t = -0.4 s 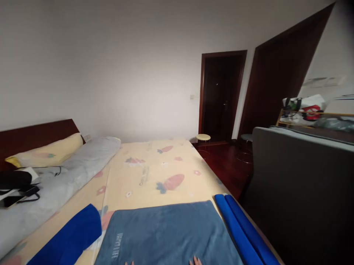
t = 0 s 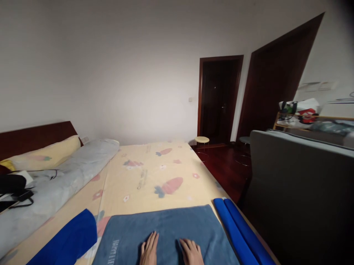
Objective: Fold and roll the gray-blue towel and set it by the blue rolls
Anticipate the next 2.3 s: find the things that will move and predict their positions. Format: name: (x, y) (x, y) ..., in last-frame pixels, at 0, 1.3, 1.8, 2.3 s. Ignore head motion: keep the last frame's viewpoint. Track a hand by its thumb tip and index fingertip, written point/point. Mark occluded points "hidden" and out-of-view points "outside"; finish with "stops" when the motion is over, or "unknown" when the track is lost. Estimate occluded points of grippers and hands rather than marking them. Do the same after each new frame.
gray-blue towel: (165, 237) (165, 237) (166, 228) (167, 239)
left hand: (151, 254)/(160, 236) (158, 224)/(161, 217) (163, 212)/(164, 213) (149, 193)/(150, 197)

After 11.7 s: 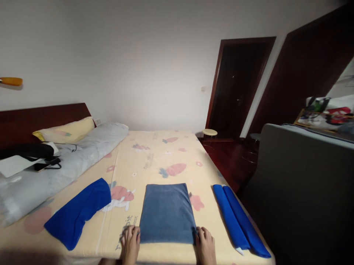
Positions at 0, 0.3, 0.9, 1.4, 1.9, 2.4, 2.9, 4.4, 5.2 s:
gray-blue towel: (168, 213) (167, 213) (168, 215) (168, 217) (167, 219) (168, 219) (167, 218) (167, 219) (168, 222)
left hand: (136, 234)/(140, 231) (152, 236)/(157, 232) (135, 247)/(141, 237) (134, 240)/(138, 236) (140, 240)/(145, 234) (154, 250)/(160, 237) (137, 244)/(145, 236) (136, 242)/(143, 234) (160, 243)/(166, 229)
right hand: (197, 235)/(196, 229) (184, 234)/(180, 231) (199, 249)/(194, 234) (198, 241)/(196, 241) (196, 241)/(191, 236) (182, 246)/(178, 235) (195, 244)/(189, 234) (194, 239)/(190, 230) (177, 242)/(171, 230)

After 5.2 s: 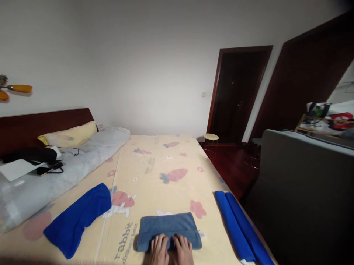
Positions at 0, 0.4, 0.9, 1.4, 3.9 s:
gray-blue towel: (169, 230) (169, 231) (166, 241) (166, 234) (226, 173)
left hand: (160, 253)/(167, 238) (135, 254)/(143, 237) (135, 244)/(141, 238) (157, 247)/(164, 234) outside/(174, 251)
right hand: (178, 251)/(172, 238) (200, 248)/(196, 235) (197, 237)/(194, 231) (173, 242)/(169, 234) (237, 182)/(234, 176)

